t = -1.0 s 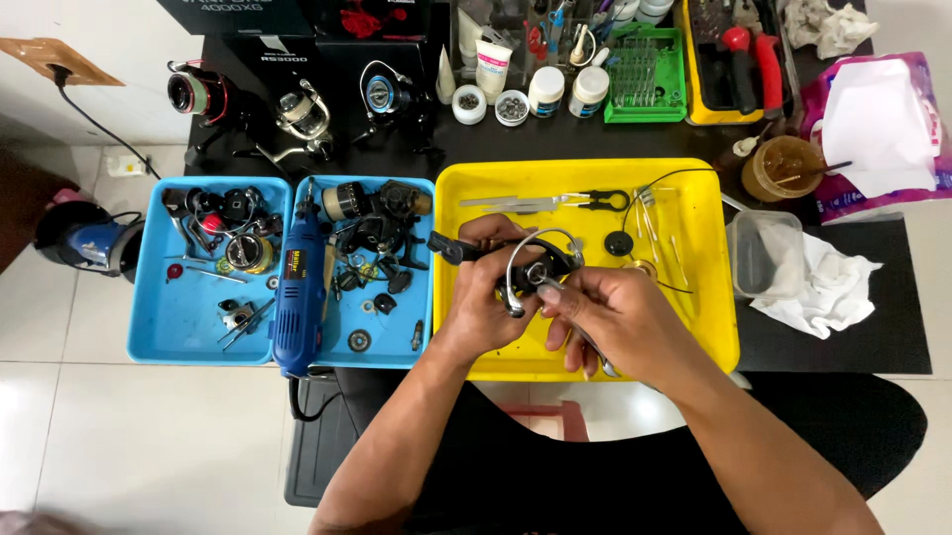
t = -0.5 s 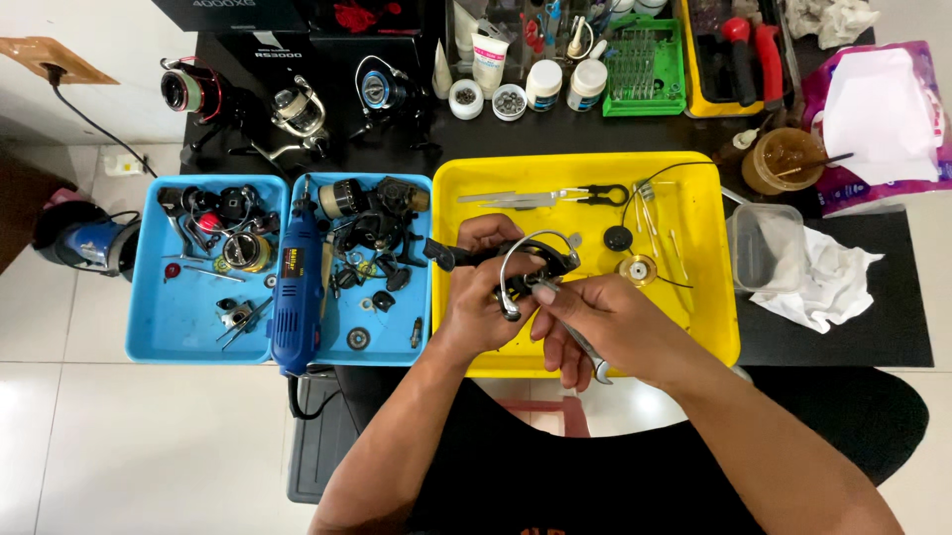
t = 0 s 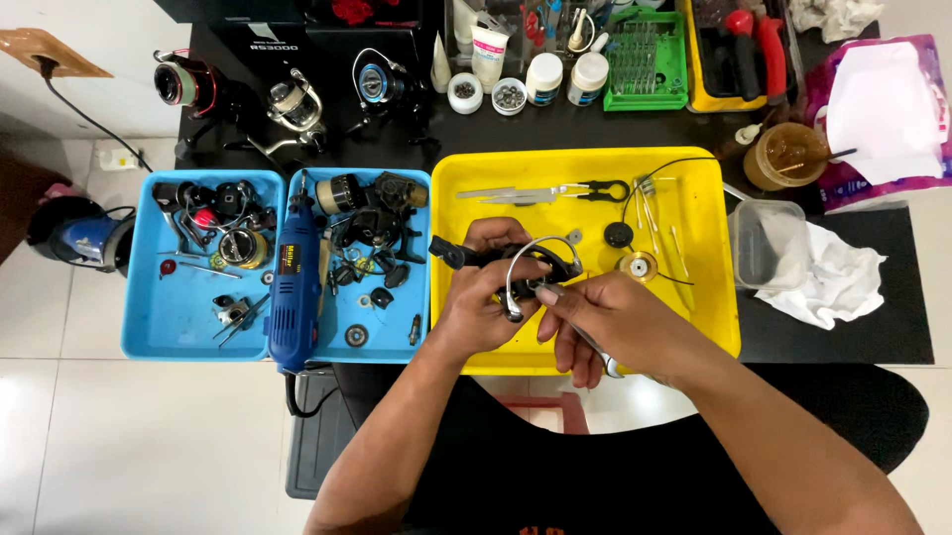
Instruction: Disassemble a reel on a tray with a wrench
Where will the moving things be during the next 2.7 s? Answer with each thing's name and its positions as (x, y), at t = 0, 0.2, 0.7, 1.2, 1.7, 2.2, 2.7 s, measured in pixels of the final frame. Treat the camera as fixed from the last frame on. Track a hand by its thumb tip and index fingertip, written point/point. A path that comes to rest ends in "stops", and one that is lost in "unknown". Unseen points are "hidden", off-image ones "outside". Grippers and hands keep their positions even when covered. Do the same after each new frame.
silver wrench: (577, 325) (571, 320) (551, 296) (544, 297) (549, 297) (551, 301) (543, 301)
left hand: (547, 283)/(545, 265) (539, 275)/(535, 257) (538, 280)/(527, 258) stops
right hand: (545, 296)/(550, 339) (554, 302)/(557, 340) (559, 298)/(565, 342) (554, 302)/(553, 350) (557, 298)/(563, 345) (556, 298)/(573, 344) (546, 299)/(551, 348)

